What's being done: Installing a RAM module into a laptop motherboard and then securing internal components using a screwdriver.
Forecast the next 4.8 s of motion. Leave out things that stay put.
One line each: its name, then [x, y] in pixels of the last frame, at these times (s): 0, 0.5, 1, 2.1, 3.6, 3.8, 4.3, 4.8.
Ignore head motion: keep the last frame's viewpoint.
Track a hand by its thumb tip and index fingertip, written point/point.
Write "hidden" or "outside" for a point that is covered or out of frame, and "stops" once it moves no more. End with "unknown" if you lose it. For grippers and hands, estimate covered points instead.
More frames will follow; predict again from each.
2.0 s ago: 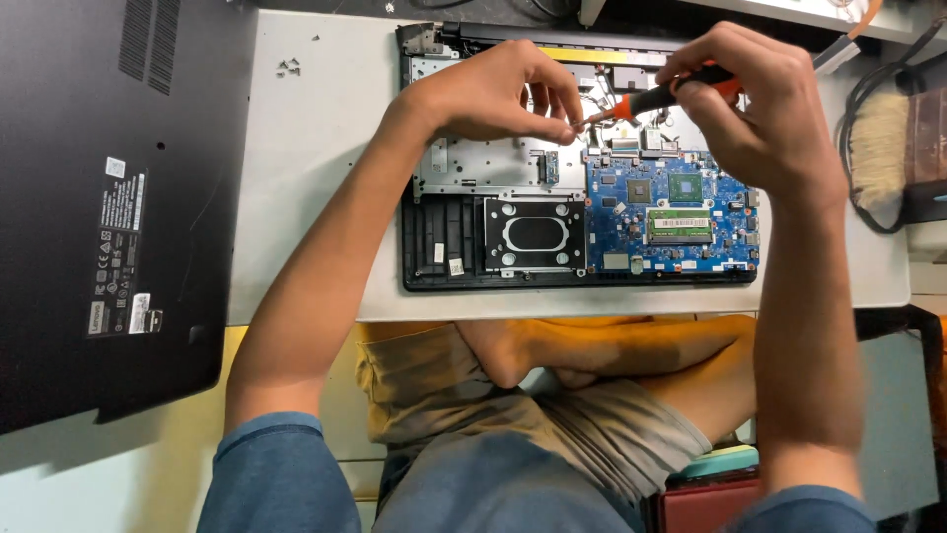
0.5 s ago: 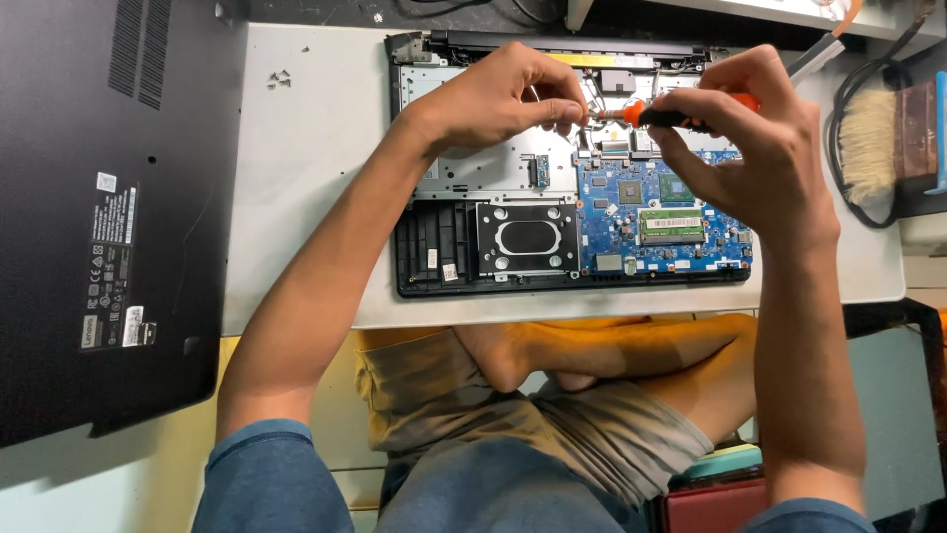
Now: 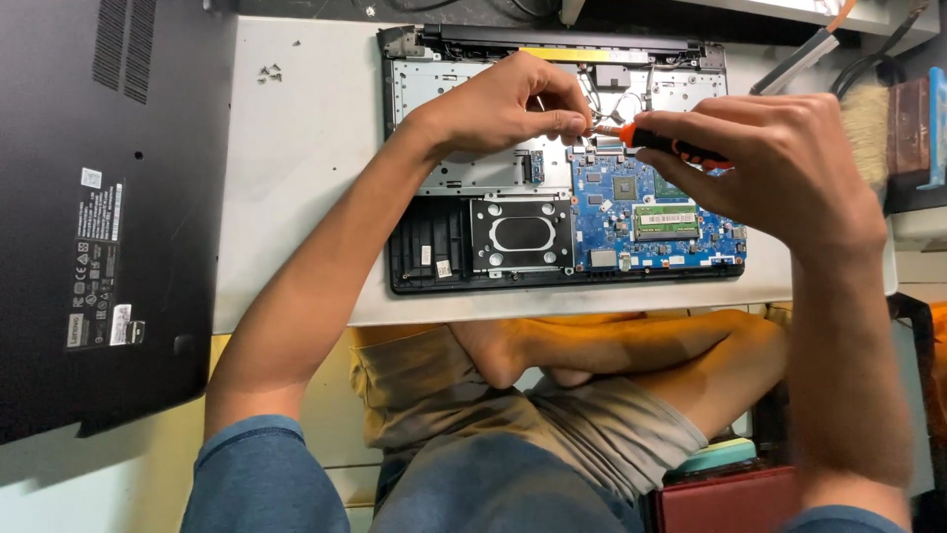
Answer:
orange and black screwdriver: [666, 142] [678, 129] [690, 81] [638, 132] [578, 109] [571, 108] [570, 111] [568, 101]
left hand: [587, 131]/[589, 138] [598, 127]/[571, 131] [534, 188]/[532, 154] [542, 191]/[535, 158] stops
right hand: [643, 152]/[634, 118] [643, 144]/[649, 107] [653, 90]/[677, 60] [610, 141]/[612, 129] [552, 127]/[569, 107] [571, 125]/[571, 96] [558, 127]/[587, 102] [533, 119]/[574, 87]

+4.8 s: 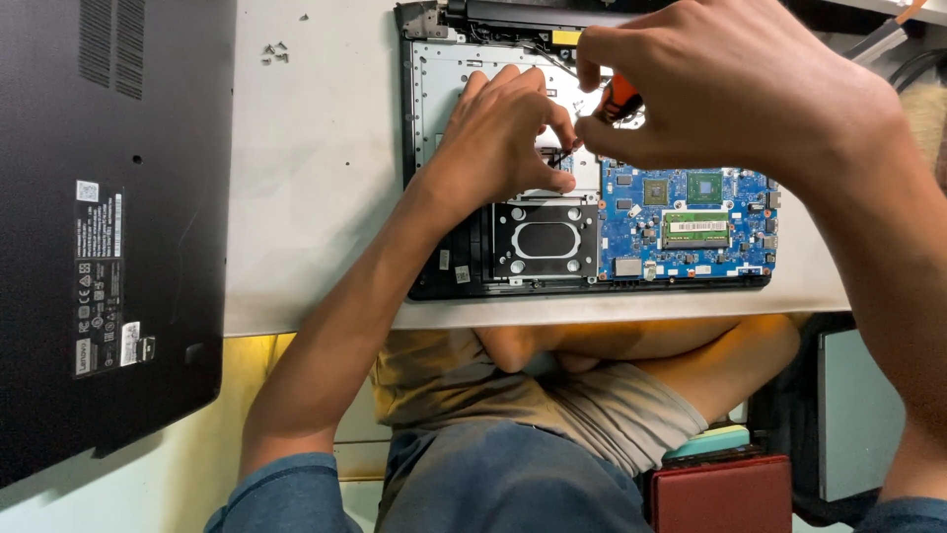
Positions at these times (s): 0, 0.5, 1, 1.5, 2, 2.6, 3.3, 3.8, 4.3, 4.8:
orange and black screwdriver: [613, 107] [622, 97] [622, 95] [622, 86] [619, 105] [625, 99] [622, 87] [623, 83] [625, 84] [618, 95]
left hand: [574, 190]/[570, 155] [574, 192]/[570, 156] [574, 191]/[574, 153] [575, 190]/[570, 153] [580, 190]/[573, 152] [579, 191]/[568, 156] [615, 146]/[611, 105] [620, 136]/[626, 85] [613, 135]/[621, 94] [569, 191]/[565, 162]
right hand: [573, 125]/[620, 89] [596, 103]/[597, 41] [604, 110]/[604, 56] [564, 93]/[636, 63] [585, 73]/[620, 40] [578, 91]/[616, 36] [588, 85]/[637, 51] [568, 78]/[636, 73] [575, 71]/[649, 69] [593, 92]/[624, 60]

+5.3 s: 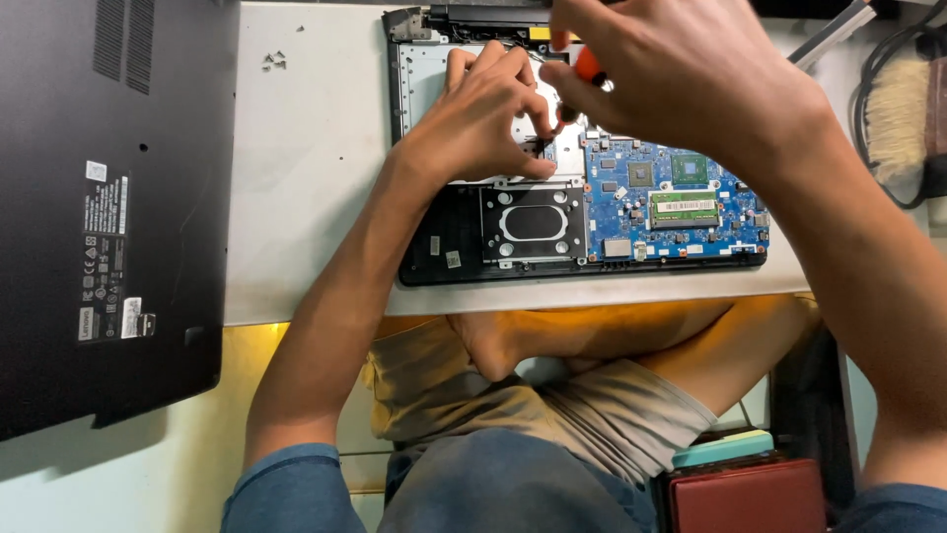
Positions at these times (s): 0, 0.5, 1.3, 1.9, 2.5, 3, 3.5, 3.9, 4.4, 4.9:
right hand: [554, 70]/[589, 38] [566, 84]/[594, 56] [541, 84]/[576, 44] [569, 65]/[588, 53] [569, 86]/[584, 51] [544, 82]/[605, 58] [545, 101]/[594, 63] [571, 95]/[598, 66] [575, 79]/[629, 80] [567, 108]/[609, 70]

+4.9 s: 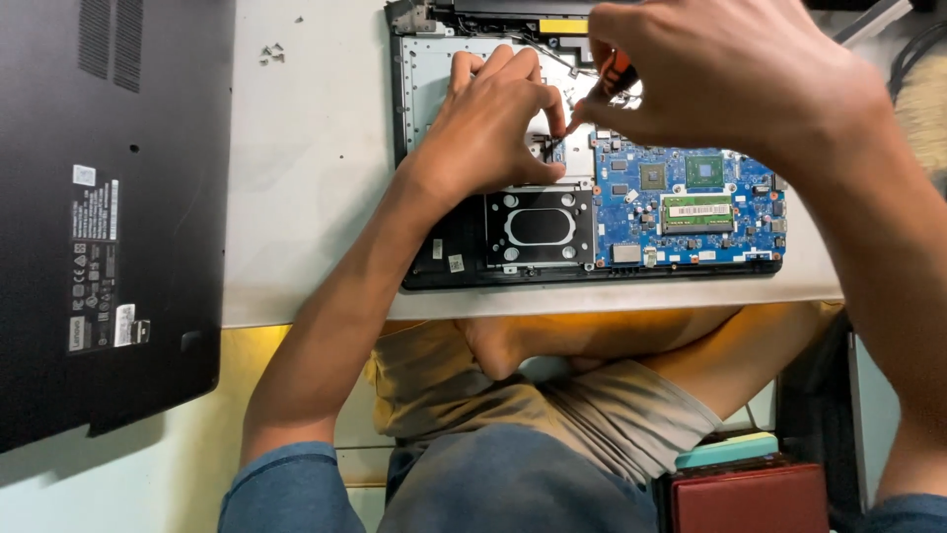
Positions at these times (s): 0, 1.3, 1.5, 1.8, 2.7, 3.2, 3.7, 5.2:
orange and black screwdriver: [611, 78] [671, 80] [676, 88] [680, 91] [678, 91] [657, 105] [680, 119] [583, 124]
left hand: [564, 178]/[554, 141] [581, 106]/[584, 95] [580, 103]/[589, 93] [582, 95]/[585, 92] [575, 97]/[585, 94] [568, 101]/[571, 100] [564, 147]/[558, 138] [545, 144]/[555, 134]
right hand: [576, 105]/[621, 64] [635, 100]/[659, 70] [641, 107]/[669, 74] [645, 107]/[675, 73] [646, 104]/[670, 76] [627, 109]/[641, 90] [658, 132]/[663, 109] [582, 152]/[580, 119]

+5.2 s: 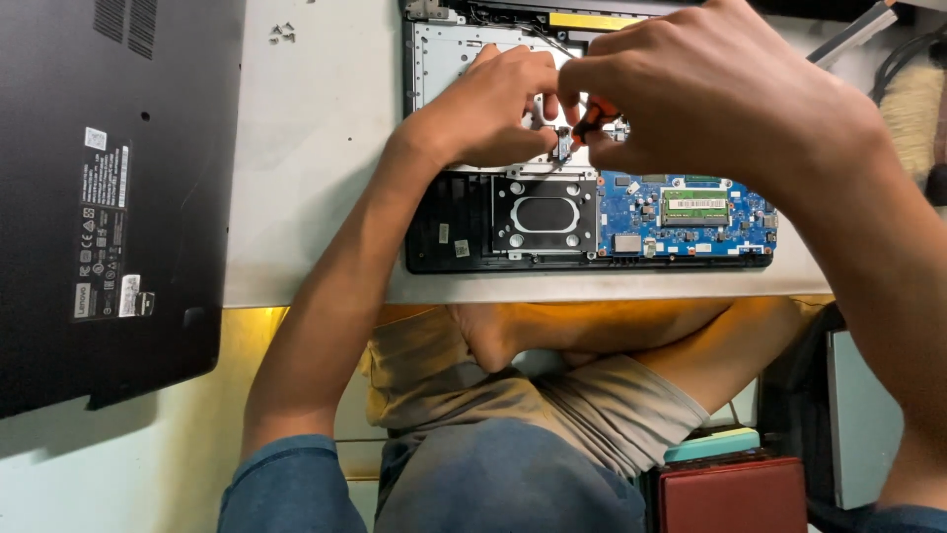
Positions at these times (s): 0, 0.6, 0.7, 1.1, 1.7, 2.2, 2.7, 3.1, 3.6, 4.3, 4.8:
orange and black screwdriver: [595, 117] [602, 99] [606, 96] [601, 79] [615, 89] [616, 79] [603, 90] [619, 101] [618, 85] [595, 87] [612, 97]
left hand: [554, 138]/[564, 128] [567, 153]/[557, 138] [559, 147]/[563, 139] [588, 145]/[588, 125] [600, 142]/[593, 124] [592, 135]/[603, 121] [600, 142]/[590, 115] [596, 147]/[595, 121] [602, 134]/[605, 120] [593, 142]/[595, 129] [595, 152]/[611, 114]
right hand: [593, 144]/[592, 112] [558, 97]/[627, 91] [571, 87]/[612, 63] [577, 85]/[629, 61] [559, 81]/[625, 65] [575, 82]/[635, 41] [549, 80]/[625, 73] [552, 101]/[660, 100] [560, 88]/[614, 48] [567, 100]/[637, 69] [574, 80]/[642, 80]

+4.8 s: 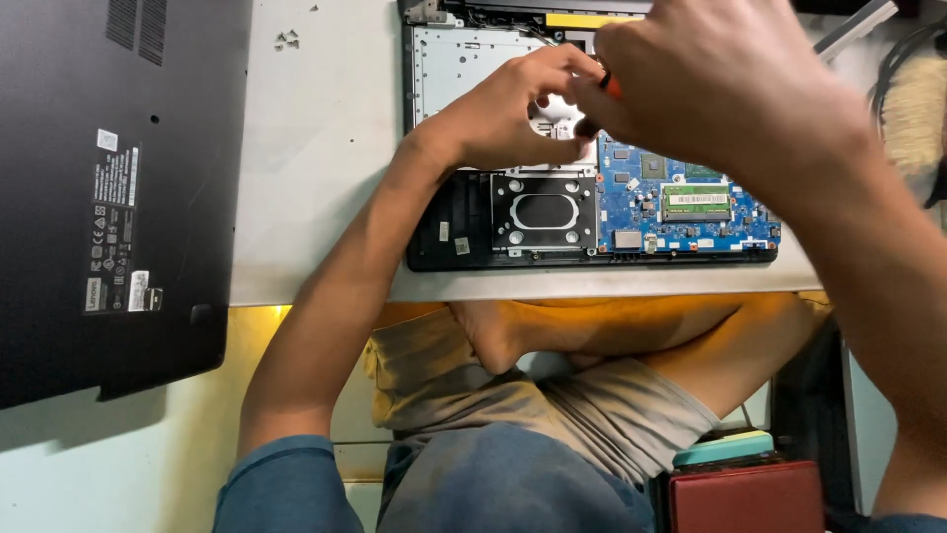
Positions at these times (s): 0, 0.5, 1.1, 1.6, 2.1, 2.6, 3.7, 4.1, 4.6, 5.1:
orange and black screwdriver: [605, 92] [599, 82] [575, 131] [589, 114] [694, 60] [799, 6] [797, 3] [798, 2] [801, 2] outside
left hand: [590, 147]/[605, 109] [597, 142]/[601, 110] [571, 140]/[585, 122] [550, 131]/[548, 128] [562, 129]/[545, 127] [569, 161]/[562, 131] [574, 140]/[571, 105] [561, 67]/[556, 55] [556, 60]/[552, 51] [563, 73]/[526, 84]
right hand: [567, 76]/[634, 74] [543, 76]/[655, 91] [582, 125]/[593, 106] [579, 128]/[621, 116] unknown

